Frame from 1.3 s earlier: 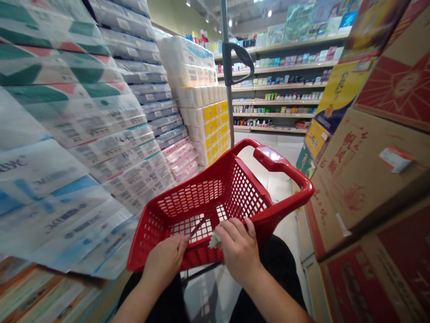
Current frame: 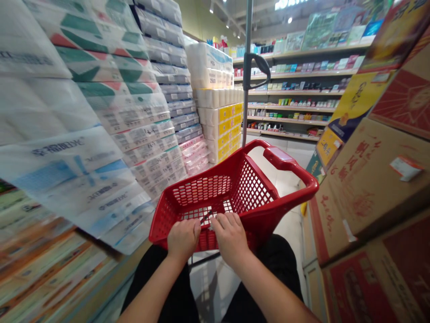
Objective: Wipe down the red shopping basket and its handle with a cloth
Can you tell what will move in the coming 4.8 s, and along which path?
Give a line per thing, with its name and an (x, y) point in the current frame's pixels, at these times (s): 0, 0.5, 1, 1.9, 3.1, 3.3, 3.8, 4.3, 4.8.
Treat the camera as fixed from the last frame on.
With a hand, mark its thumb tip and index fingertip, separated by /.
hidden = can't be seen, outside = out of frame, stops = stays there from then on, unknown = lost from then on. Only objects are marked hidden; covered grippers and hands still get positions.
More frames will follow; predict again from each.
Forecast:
crumpled off-white cloth: (212, 223) hidden hidden (215, 237) (207, 237) (204, 238) (198, 229) (201, 230) (207, 231)
left hand: (199, 223)/(197, 227) (200, 223)/(198, 225) (199, 223)/(198, 225) (199, 224)/(198, 228) (191, 228)/(192, 235) (189, 230)/(190, 237) (184, 228)/(188, 233) (188, 228)/(190, 234) (190, 230)/(192, 231)
right hand: (214, 227)/(211, 219) (223, 224)/(218, 214) (214, 227)/(210, 220) (214, 229)/(210, 228) (212, 231)/(202, 225) (208, 234)/(198, 227) (203, 230)/(196, 223) (207, 230)/(198, 223) (206, 236)/(200, 225)

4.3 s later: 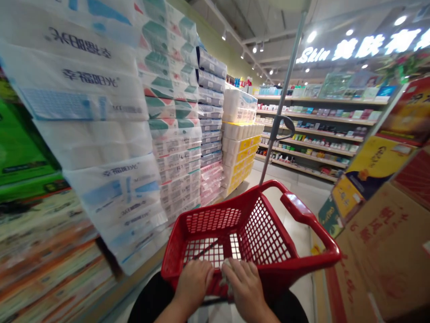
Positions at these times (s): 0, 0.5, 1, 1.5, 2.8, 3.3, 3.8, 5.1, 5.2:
crumpled off-white cloth: (226, 276) (231, 279) (231, 277) (227, 276) (257, 269) (251, 267) (251, 274) (266, 281) (263, 281)
left hand: (211, 269)/(211, 275) (213, 272)/(212, 273) (207, 286)/(211, 266) (217, 269)/(213, 273) (214, 277)/(219, 261) unknown
right hand: (231, 278)/(223, 267) (230, 285)/(225, 269) (235, 281)/(227, 271) (234, 279)/(229, 266) (258, 276)/(257, 269) (254, 273)/(252, 263) (258, 280)/(255, 269) (273, 278)/(268, 275) (274, 276)/(265, 270)

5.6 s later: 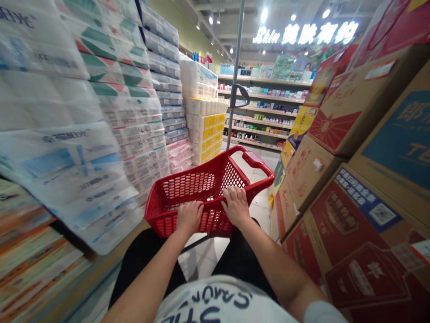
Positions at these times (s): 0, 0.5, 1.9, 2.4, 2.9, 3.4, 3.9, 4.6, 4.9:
right hand: (224, 199)/(223, 189) (228, 200)/(221, 193) (221, 199)/(221, 196) (220, 202)/(219, 199) (220, 199)/(220, 200) (220, 200)/(219, 199) (220, 204)/(220, 201) (219, 199)/(223, 201) (219, 205)/(217, 197)

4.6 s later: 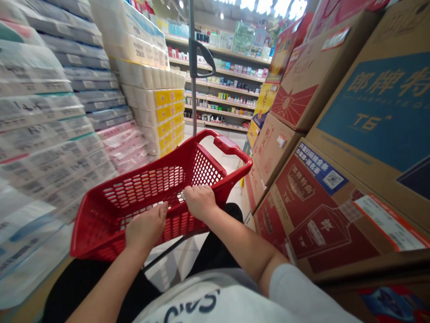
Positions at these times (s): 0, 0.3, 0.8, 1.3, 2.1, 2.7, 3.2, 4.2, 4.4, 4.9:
crumpled off-white cloth: (183, 195) (182, 195) (190, 188) (198, 180) (192, 185) (201, 184) (200, 184) (199, 187) (199, 196) (204, 189)
right hand: (184, 195)/(189, 196) (185, 202)/(181, 193) (193, 196)/(187, 187) (200, 194)/(191, 186) (194, 197)/(187, 189) (201, 193)/(195, 185) (203, 193)/(198, 184) (202, 197)/(196, 189) (204, 201)/(198, 196) (206, 194)/(202, 188)

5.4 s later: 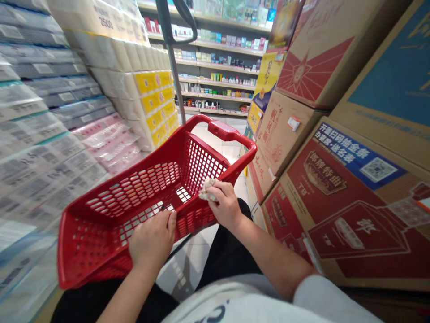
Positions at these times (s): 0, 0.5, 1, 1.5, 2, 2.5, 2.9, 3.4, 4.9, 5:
crumpled off-white cloth: (208, 189) (200, 196) (182, 202) (164, 229) (173, 210) (173, 213) (180, 210) (183, 202) hidden hidden
left hand: (174, 216)/(168, 223) (163, 219)/(164, 212) (128, 244)/(133, 243) (127, 246)/(133, 245) (127, 245)/(133, 243) (129, 244)/(133, 243) (127, 246)/(130, 248) (160, 225)/(158, 231) (168, 229)/(164, 233) (168, 229)/(164, 232)
right hand: (212, 198)/(205, 192) (209, 198)/(197, 192) (187, 212)/(169, 207) (177, 225)/(157, 225) (177, 216)/(163, 214) (184, 214)/(170, 210) (194, 211)/(179, 208) (188, 206)/(180, 205) (180, 211)/(185, 208) (180, 210)/(184, 207)

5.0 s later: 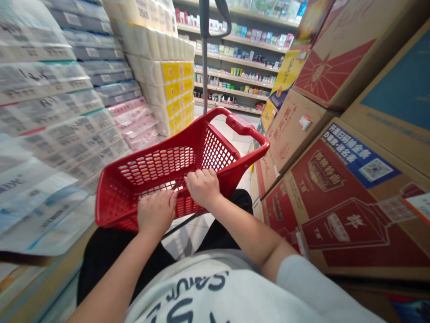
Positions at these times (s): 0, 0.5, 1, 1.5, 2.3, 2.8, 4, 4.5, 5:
crumpled off-white cloth: hidden (186, 178) (182, 177) (174, 174) (198, 186) (196, 187) (202, 190) (200, 192) (199, 188)
left hand: (177, 195)/(172, 199) (175, 196)/(171, 200) (173, 197)/(171, 199) (172, 195)/(168, 197) (163, 195)/(163, 190) (152, 201)/(153, 199) stops
right hand: (188, 182)/(191, 181) (180, 189)/(184, 182) (181, 189)/(178, 183) (174, 190)/(169, 179) (203, 190)/(195, 184) (200, 191)/(191, 185) (209, 194)/(201, 189) (204, 194)/(196, 188) (204, 191)/(195, 184)

